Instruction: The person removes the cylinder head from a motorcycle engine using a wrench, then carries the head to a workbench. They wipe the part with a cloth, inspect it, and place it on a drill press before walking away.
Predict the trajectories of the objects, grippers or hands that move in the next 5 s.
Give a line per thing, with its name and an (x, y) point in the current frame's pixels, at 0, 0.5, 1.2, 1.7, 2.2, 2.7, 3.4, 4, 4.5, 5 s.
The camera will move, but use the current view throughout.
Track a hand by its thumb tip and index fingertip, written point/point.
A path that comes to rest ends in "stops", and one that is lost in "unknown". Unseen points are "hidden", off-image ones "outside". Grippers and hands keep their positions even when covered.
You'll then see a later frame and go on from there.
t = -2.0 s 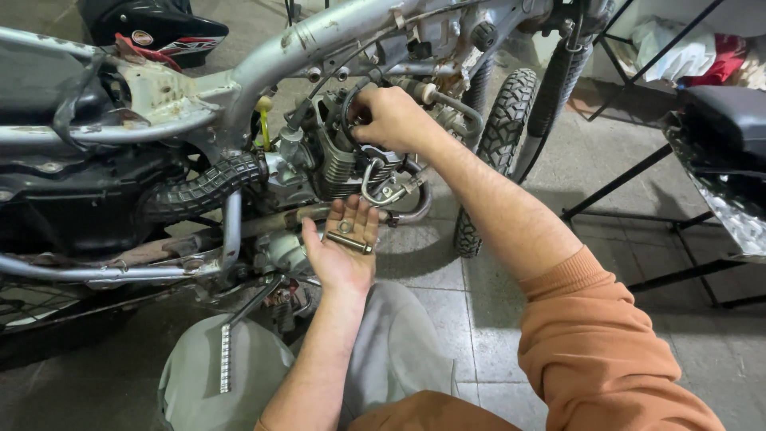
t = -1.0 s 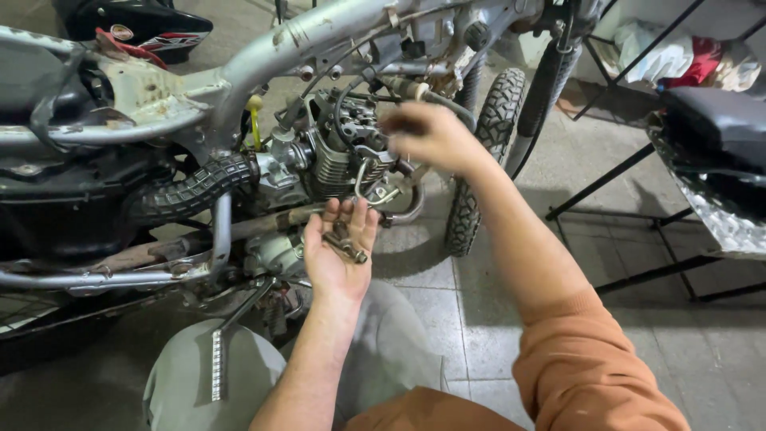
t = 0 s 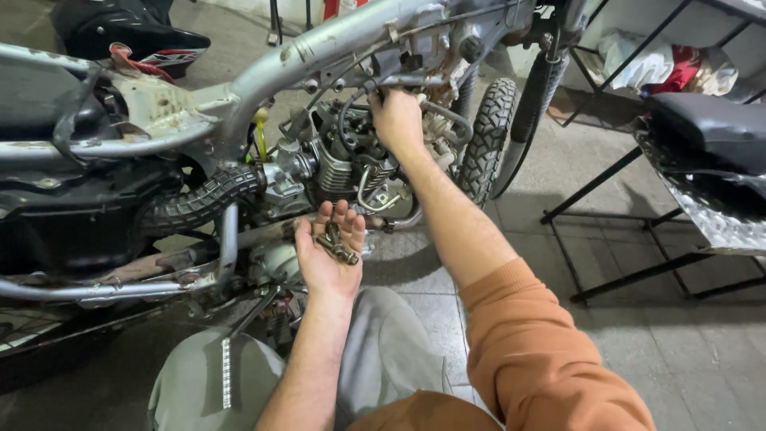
metal rocker arm and camshaft assembly: (353, 132) (353, 132) (353, 132) (353, 132) (353, 132) (353, 132) (350, 127) (344, 145) (345, 141) (341, 135)
left hand: (303, 220)/(328, 210) (306, 220)/(331, 210) (316, 214)/(344, 204) (321, 218)/(333, 204) (310, 215)/(324, 204) (318, 219)/(328, 213) (316, 219)/(327, 214) (315, 209)/(326, 208) stops
right hand: (370, 99)/(378, 97) (377, 94)/(386, 94) (368, 218)/(352, 198) (323, 115)/(340, 107) (363, 94)/(361, 93) (368, 192)/(365, 165) (365, 156)/(345, 117) (314, 112)/(322, 104) (327, 106)/(322, 98) (372, 164)/(343, 109)

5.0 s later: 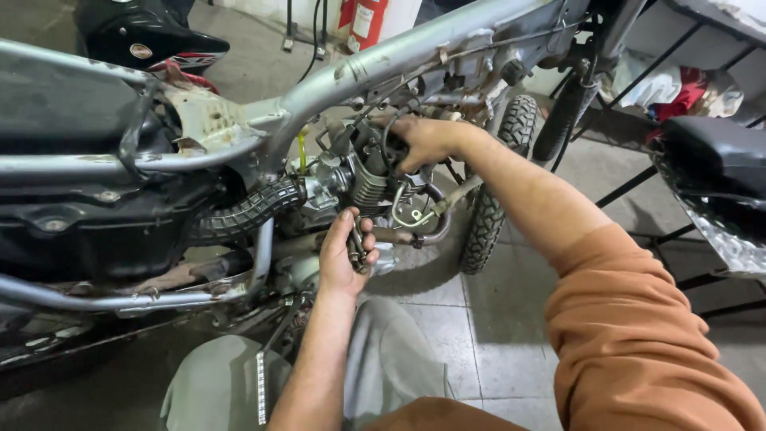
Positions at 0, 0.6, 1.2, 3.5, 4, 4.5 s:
metal rocker arm and camshaft assembly: (385, 146) (399, 141) (455, 157) outside outside outside
bunch of steel bolts and washers: (357, 247) (356, 244) (374, 249) hidden hidden (586, 5)
left hand: (343, 215)/(354, 212) (343, 212)/(353, 208) (353, 216)/(372, 214) unknown
right hand: (404, 174)/(377, 118) (406, 157)/(402, 123) (473, 175)/(457, 123) outside outside outside

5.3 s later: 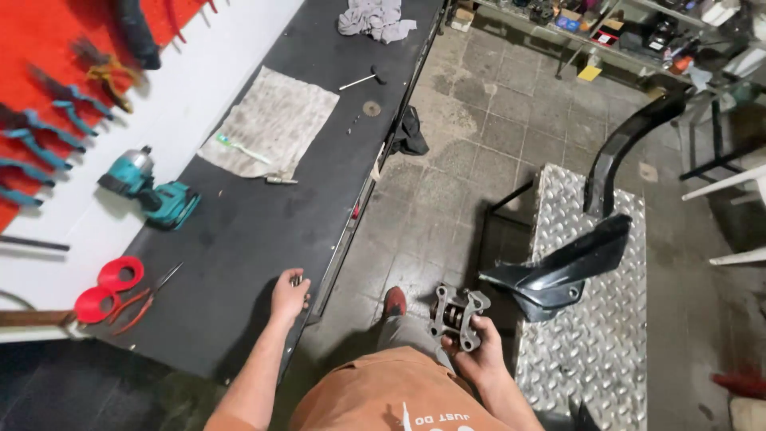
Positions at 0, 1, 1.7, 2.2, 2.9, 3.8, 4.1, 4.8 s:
metal rocker arm and camshaft assembly: (457, 317) (415, 49) (389, 31) (389, 31) (389, 31) (388, 29) (388, 33) outside
bunch of steel bolts and washers: (296, 280) hidden (338, 118) stops
crumpled grey cloth: (375, 18) (375, 18) (371, 8) outside outside outside outside outside
left hand: (309, 280)/(303, 271) (353, 117)/(334, 94) (393, 58)/(376, 59) outside outside (407, 27)/(393, 31) (404, 22)/(390, 27) outside
right hand: (475, 318)/(460, 309) (415, 41)/(412, 41) (373, 1)/outside outside outside outside (383, 20)/(373, 25) outside

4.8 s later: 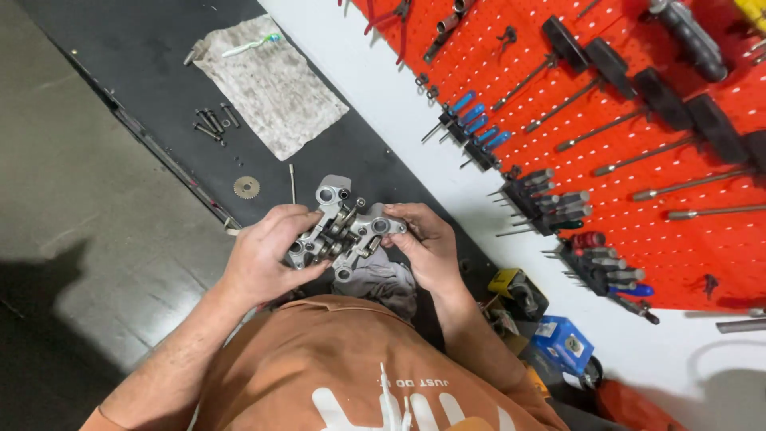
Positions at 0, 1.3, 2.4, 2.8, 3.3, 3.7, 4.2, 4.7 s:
metal rocker arm and camshaft assembly: (343, 230) (333, 233) (334, 239) (333, 240) (327, 238) (325, 239) (324, 240) (342, 237)
left hand: (325, 259)/(317, 215) (321, 267)/(311, 221) (324, 285)/(304, 240) (321, 282)/(302, 232) (311, 269)/(295, 217) (309, 268)/(294, 217) (308, 270)/(289, 217) (316, 287)/(298, 223)
right hand: (392, 233)/(390, 214) (372, 243)/(370, 221) (381, 228)/(376, 208) (385, 236)/(382, 214) (374, 256)/(377, 237) (367, 262)/(371, 243) (372, 262)/(376, 242) (389, 242)/(392, 226)

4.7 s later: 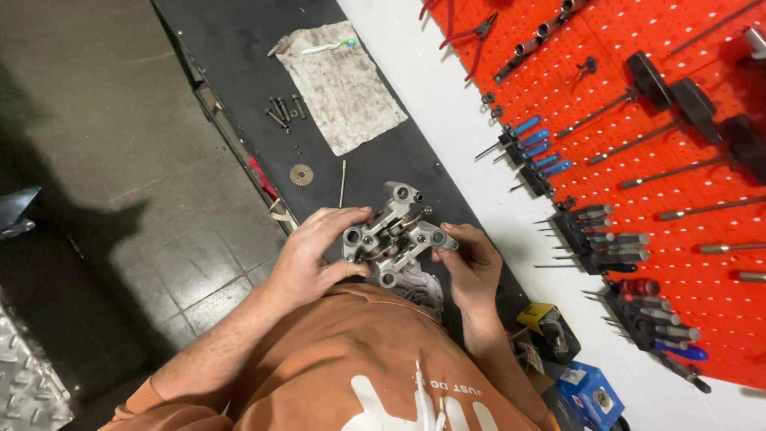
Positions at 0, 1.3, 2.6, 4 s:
left hand: (369, 274)/(365, 211) (380, 263)/(364, 187) (344, 225)/(361, 223) (354, 239)/(362, 194)
right hand: (439, 248)/(446, 233) (446, 235)/(436, 227) (457, 236)/(442, 241) (453, 245)/(448, 239)

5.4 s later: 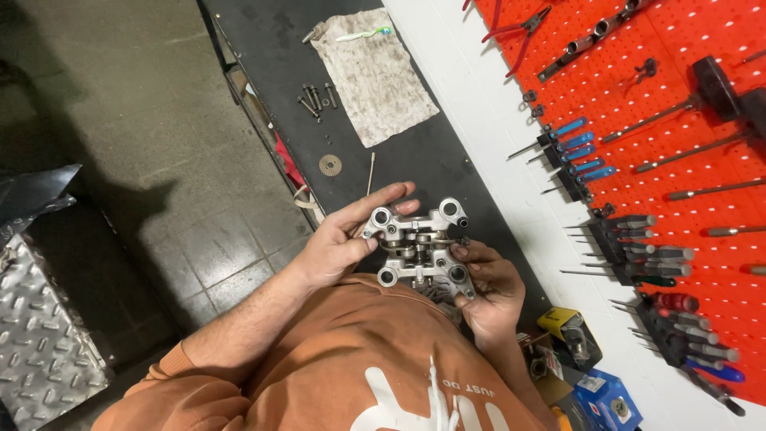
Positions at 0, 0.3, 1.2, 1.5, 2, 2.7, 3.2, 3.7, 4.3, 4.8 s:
metal rocker arm and camshaft assembly: (419, 249) (414, 251) (407, 253) (402, 251) (402, 281) (400, 286) (395, 290) (392, 286) (393, 282) (413, 251)
left hand: (378, 244)/(400, 186) (375, 244)/(400, 188) (372, 233)/(392, 190) (363, 232)/(392, 197) (390, 242)/(411, 210) (392, 241)/(395, 227) (388, 254)/(396, 235) (384, 253)/(393, 236) (390, 244)/(395, 228) (376, 242)/(407, 185)
right hand: (458, 297)/(471, 272) (453, 309)/(465, 274) (426, 310)/(449, 283) (425, 306)/(436, 278) (461, 303)/(433, 252) (460, 317)/(431, 282) (446, 331)/(430, 289) (432, 312)/(423, 280) (442, 304)/(425, 277) (467, 258)/(442, 249)

